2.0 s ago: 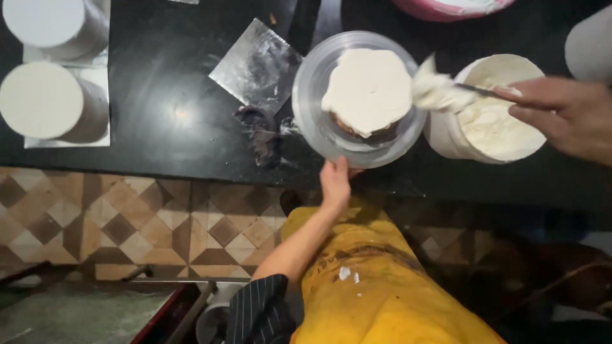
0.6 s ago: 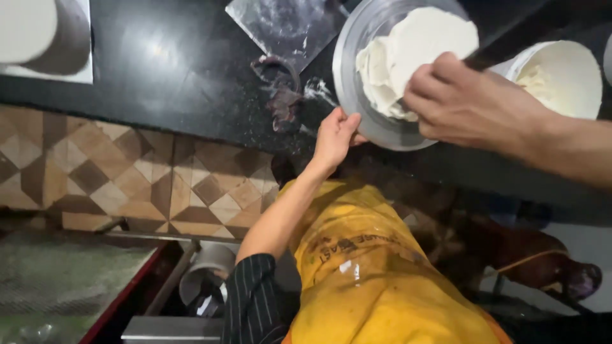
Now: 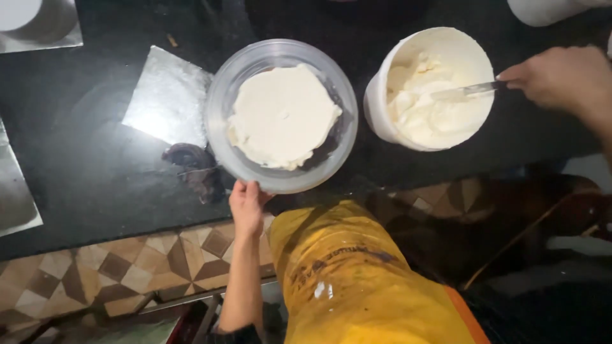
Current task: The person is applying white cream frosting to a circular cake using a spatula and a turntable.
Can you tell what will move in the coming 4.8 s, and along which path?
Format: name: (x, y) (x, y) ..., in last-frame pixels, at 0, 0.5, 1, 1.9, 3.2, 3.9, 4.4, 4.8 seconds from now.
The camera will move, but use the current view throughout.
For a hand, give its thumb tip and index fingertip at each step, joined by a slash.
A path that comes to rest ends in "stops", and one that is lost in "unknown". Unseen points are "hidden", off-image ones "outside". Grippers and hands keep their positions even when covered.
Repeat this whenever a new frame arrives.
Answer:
long metal spatula with dark handle: (486, 87) (472, 122) (480, 94) (290, 123) (291, 80) (478, 119) (356, 141) (296, 172)
round grey cake turntable: (281, 117) (285, 113) (301, 123) (306, 117) (290, 114) (285, 117) (312, 122) (316, 119)
round cake with white cream frosting: (283, 117) (285, 114) (306, 114) (307, 107) (295, 104) (287, 111) (324, 112) (323, 110)
left hand: (254, 181)/(258, 181) (257, 181)/(263, 176) (264, 174)/(269, 170) (291, 170)/(299, 167) (275, 177)/(278, 181) (271, 184)/(273, 181) (283, 173)/(288, 175) (292, 166)/(298, 174)
right hand: (516, 81)/(510, 76) (484, 113)/(474, 114) (504, 112)/(489, 107) (310, 161)/(297, 155) (332, 86)/(305, 71) (481, 118)/(492, 123) (394, 147)/(366, 132) (320, 173)/(314, 164)

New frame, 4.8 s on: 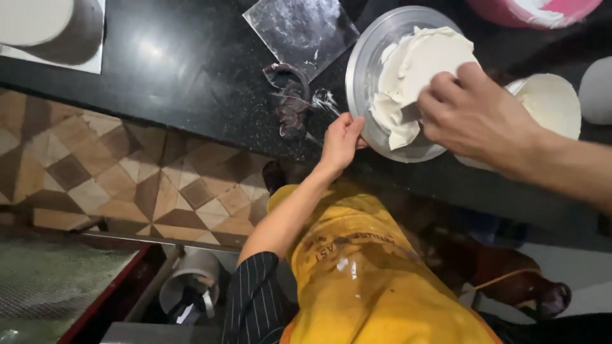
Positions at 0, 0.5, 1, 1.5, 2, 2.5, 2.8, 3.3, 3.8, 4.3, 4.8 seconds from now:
long metal spatula with dark handle: (417, 111) (454, 49) (439, 76) (445, 74) (421, 62) (433, 75) (439, 69) (431, 51) (423, 68) stops
round grey cake turntable: (411, 85) (407, 84) (401, 86) (393, 79) (395, 81) (396, 80) (394, 80) (394, 78) (392, 84) (388, 81) (388, 80)
round cake with white cream frosting: (424, 78) (422, 72) (416, 72) (408, 66) (413, 66) (412, 65) (410, 65) (413, 65) (410, 71) (406, 69) (406, 68)
left hand: (361, 122)/(361, 133) (367, 133)/(371, 133) (360, 128)/(360, 134) (350, 119)/(354, 116) (360, 131)/(360, 124) (345, 110)/(348, 116) (340, 106)/(343, 112) (360, 125)/(361, 127) (351, 118)/(347, 128) (349, 120)/(350, 120) (342, 121)/(343, 116)
right hand: (447, 119)/(444, 108) (440, 108)/(438, 99) (437, 107)/(430, 96) (423, 120)/(427, 101) (427, 111)/(418, 93) (426, 121)/(426, 104) (419, 121)/(428, 104) (427, 106)/(427, 91) (423, 106)/(420, 94) (417, 108)/(415, 94) (416, 104)/(416, 88)

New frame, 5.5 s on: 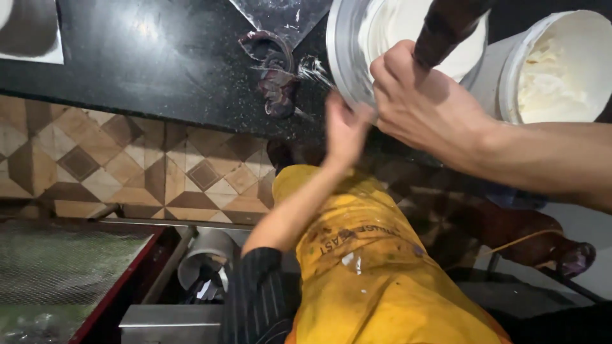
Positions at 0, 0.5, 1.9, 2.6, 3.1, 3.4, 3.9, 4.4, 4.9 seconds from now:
long metal spatula with dark handle: (427, 57) (434, 60) (523, 142) (459, 203) (427, 159) (422, 169) (480, 165) (428, 170) (436, 146)
round grey cake turntable: (404, 48) (397, 58) (371, 67) (367, 64) (387, 62) (387, 70) (336, 78) (462, 58) (462, 58)
round cake with white cream frosting: (423, 36) (418, 44) (382, 59) (374, 57) (398, 53) (400, 64) (337, 73) (495, 53) (495, 53)
left hand: (366, 107)/(345, 85) (330, 92)/(328, 86) (305, 119)/(317, 118) (300, 100)/(299, 100) (337, 126)/(336, 130) (310, 119)/(330, 130) outside/(286, 21) (417, 217)/(433, 205) (422, 202)/(460, 176)
right hand: (418, 103)/(424, 76) (422, 96)/(427, 68) (522, 165)/(527, 147) (467, 212)/(469, 203) (431, 166)/(434, 158) (427, 178)/(429, 171) (469, 196)/(477, 185) (431, 183)/(432, 169) (434, 156)/(443, 137)

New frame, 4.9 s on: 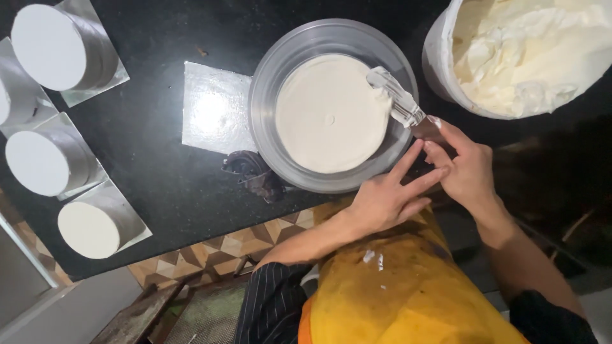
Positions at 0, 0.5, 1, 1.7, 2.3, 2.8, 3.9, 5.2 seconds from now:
long metal spatula with dark handle: (426, 131) (449, 128) (457, 189) (389, 177) (379, 179) (509, 117) (417, 190) (447, 202)
round grey cake turntable: (333, 105) (333, 105) (322, 107) (340, 106) (340, 106) (326, 106) (333, 120) (278, 100)
round cake with white cream frosting: (332, 114) (332, 114) (315, 117) (342, 109) (342, 109) (323, 109) (326, 130) (264, 106)
left hand: (426, 203)/(443, 172) (380, 199)/(381, 186) (255, 156)/(264, 150) (379, 228)/(397, 202) (368, 229)/(389, 203) (244, 139)/(250, 139) (388, 218)/(409, 184) (187, 114)/(204, 115)
right hand: (427, 143)/(432, 116) (456, 141)/(456, 119) (453, 217)/(465, 188) (400, 216)/(399, 179) (390, 214)/(388, 178) (489, 151)/(509, 119) (419, 202)/(414, 163) (449, 201)/(446, 203)

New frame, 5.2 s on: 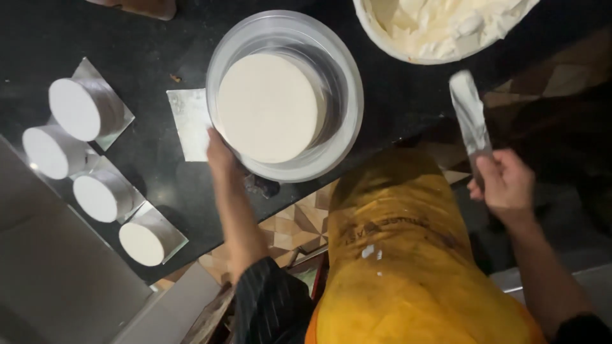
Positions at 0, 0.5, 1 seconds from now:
long metal spatula with dark handle: (481, 161) (391, 147) (362, 172)
round grey cake turntable: (285, 97) (305, 85) (305, 85)
round cake with white cream frosting: (271, 106) (291, 94) (291, 94)
left hand: (210, 129)/(227, 127) (420, 209)/(429, 205) (382, 235)/(384, 227)
right hand: (482, 158)/(481, 162) (391, 123)/(382, 129) (359, 164)/(344, 171)

